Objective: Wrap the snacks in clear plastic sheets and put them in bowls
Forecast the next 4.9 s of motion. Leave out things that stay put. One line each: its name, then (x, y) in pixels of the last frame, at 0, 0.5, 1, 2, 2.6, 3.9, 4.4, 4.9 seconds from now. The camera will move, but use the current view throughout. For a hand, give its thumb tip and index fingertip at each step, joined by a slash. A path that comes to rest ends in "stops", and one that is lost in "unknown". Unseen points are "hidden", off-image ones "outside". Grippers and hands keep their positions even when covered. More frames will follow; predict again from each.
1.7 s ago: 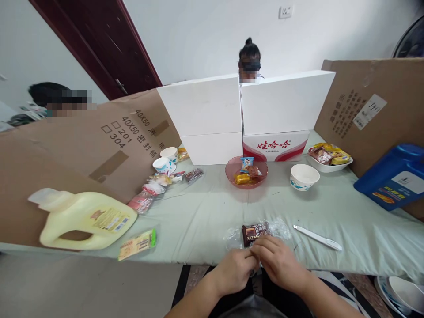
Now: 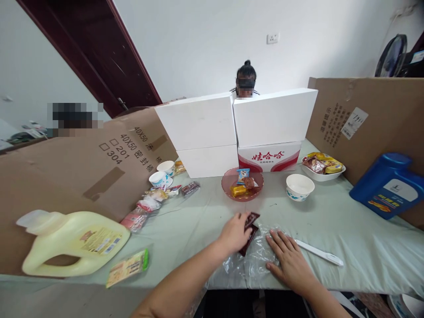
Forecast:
clear plastic sheet: (252, 262) (252, 262) (252, 262) (252, 261) (249, 252) (246, 239) (242, 236) (241, 234)
dark brown snack packets: (250, 231) (239, 217) (247, 193) stops
left hand: (248, 228)/(250, 212) (235, 227)/(240, 210) (242, 193)/(249, 189) (241, 242)/(240, 241) (240, 264)/(242, 242) (219, 227)/(219, 225) (222, 230)/(224, 228) (244, 242)/(240, 219)
right hand: (268, 264)/(265, 237) (268, 263)/(265, 237) (268, 263)/(266, 237) (272, 262)/(264, 251) (272, 257)/(269, 234) (284, 235)/(286, 225) (279, 236)/(278, 229) (250, 243)/(251, 222)

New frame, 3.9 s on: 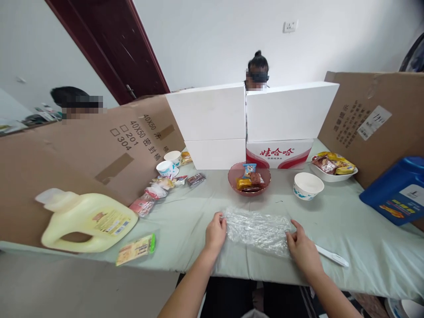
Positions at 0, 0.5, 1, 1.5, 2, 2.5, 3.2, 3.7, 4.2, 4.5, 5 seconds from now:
clear plastic sheet: (257, 231) (255, 229) (251, 227) (252, 227) (254, 231) (252, 228) (252, 227) (264, 261) (252, 247) (248, 242) (252, 239)
left hand: (224, 219)/(224, 216) (227, 221)/(229, 219) (248, 235)/(244, 213) (226, 244)/(229, 231) (219, 240)/(223, 242) (224, 219)/(225, 220) (245, 235)/(238, 217) (253, 243)/(251, 229) (260, 268)/(264, 243) (249, 251)/(258, 245) (257, 254)/(259, 246)
right hand: (289, 232)/(290, 222) (284, 232)/(283, 225) (254, 236)/(256, 216) (278, 258)/(275, 236) (289, 254)/(285, 253) (282, 225)/(282, 226) (261, 244)/(264, 223) (305, 295)/(286, 282) (263, 238)/(261, 245) (257, 227)/(256, 227) (262, 227)/(260, 217)

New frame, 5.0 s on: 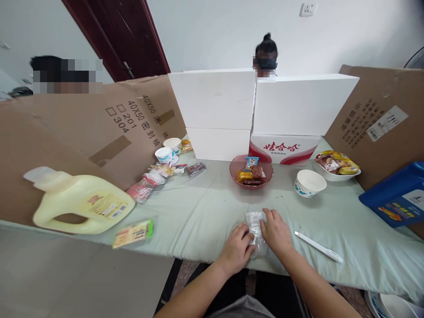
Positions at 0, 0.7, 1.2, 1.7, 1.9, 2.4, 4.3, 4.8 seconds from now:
clear plastic sheet: (256, 232) (259, 235) (257, 236) (254, 225) (253, 223) (256, 224) hidden hidden
left hand: (254, 245)/(256, 238) (254, 231)/(260, 229) (257, 235)/(262, 227) (252, 230)/(257, 221) (245, 226)/(253, 211) (251, 225)/(252, 221) (242, 217)/(245, 217) (228, 204)/(231, 197)
right hand: (261, 220)/(260, 211) (271, 261)/(262, 249) (262, 261)/(256, 251) (260, 235)/(254, 234) (257, 216)/(253, 216) (267, 212)/(264, 210) unknown

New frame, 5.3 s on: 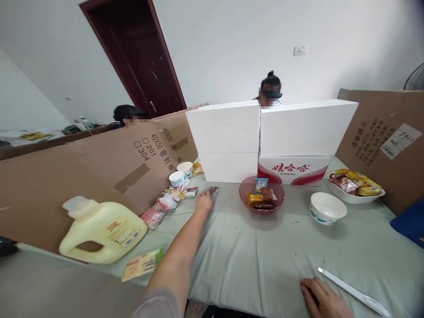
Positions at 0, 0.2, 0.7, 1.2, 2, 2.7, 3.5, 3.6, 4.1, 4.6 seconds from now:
clear plastic sheet: (212, 193) (233, 213) (275, 261) (272, 259) (270, 261) (282, 259) (279, 254) (278, 253) (285, 276) (287, 274)
dark brown snack packets: (212, 193) (232, 213) (273, 260) (267, 259) (265, 259) (277, 257) (271, 257) (273, 256) (274, 280) (274, 285)
left hand: (213, 200)/(212, 192) (227, 220)/(228, 214) (261, 249)/(260, 245) (263, 262)/(260, 252) (262, 268)/(261, 241) (266, 253)/(268, 252) (267, 261)/(267, 245) (262, 255)/(261, 239) (261, 312)/(267, 307) (274, 315)/(272, 292)
right hand: (304, 289)/(301, 286) (304, 288)/(300, 286) (314, 288)/(309, 285) (284, 266)/(276, 260) (274, 266)/(271, 252) (295, 272)/(286, 261) (286, 251)/(279, 246) (287, 251)/(282, 241) (308, 300)/(309, 304) (290, 260)/(279, 246)

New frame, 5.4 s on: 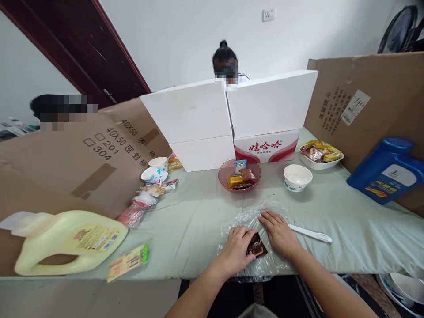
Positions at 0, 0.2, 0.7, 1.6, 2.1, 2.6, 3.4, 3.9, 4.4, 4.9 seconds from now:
clear plastic sheet: (257, 240) (249, 240) (249, 240) (251, 246) (247, 244) (239, 243) (246, 249) (245, 242) stops
dark brown snack packets: (256, 246) (254, 257) (226, 162) (227, 174) stops
left hand: (255, 254)/(259, 233) (251, 267)/(258, 248) (228, 165)/(222, 156) (249, 246)/(245, 223) (245, 234)/(239, 212) (232, 214)/(229, 202) (215, 262)/(220, 264) (217, 225)/(219, 228) (219, 224)/(219, 221) (250, 250)/(251, 226)
right hand: (269, 228)/(258, 218) (269, 228)/(258, 219) (268, 228)/(258, 219) (264, 233)/(256, 220) (250, 236)/(254, 211) (254, 260)/(248, 235) (281, 253)/(277, 255) (275, 222)/(273, 215) (273, 220)/(271, 215) (266, 227)/(261, 218)

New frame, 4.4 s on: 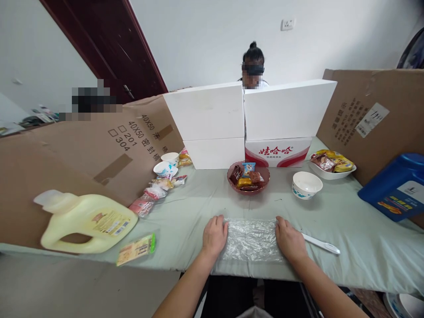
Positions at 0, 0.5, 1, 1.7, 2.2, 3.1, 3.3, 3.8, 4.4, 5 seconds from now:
clear plastic sheet: (251, 240) (252, 241) (246, 243) (255, 247) (256, 242) (259, 248) (266, 260) (268, 266) (251, 240) (257, 243)
left hand: (225, 222)/(225, 220) (255, 251)/(257, 228) (223, 236)/(223, 220) (220, 253)/(224, 255) (229, 231)/(230, 232) (237, 245)/(239, 233) (243, 241)/(246, 233) (259, 260)/(265, 259) (251, 270)/(261, 264) (251, 245)/(252, 242)
right hand: (279, 225)/(277, 219) (272, 231)/(267, 222) (271, 252)/(272, 227) (292, 268)/(286, 266) (285, 240)/(286, 242) (285, 277)/(280, 248) (303, 285)/(287, 267) (300, 302)/(288, 303) (254, 227)/(252, 220) (263, 222)/(264, 214)

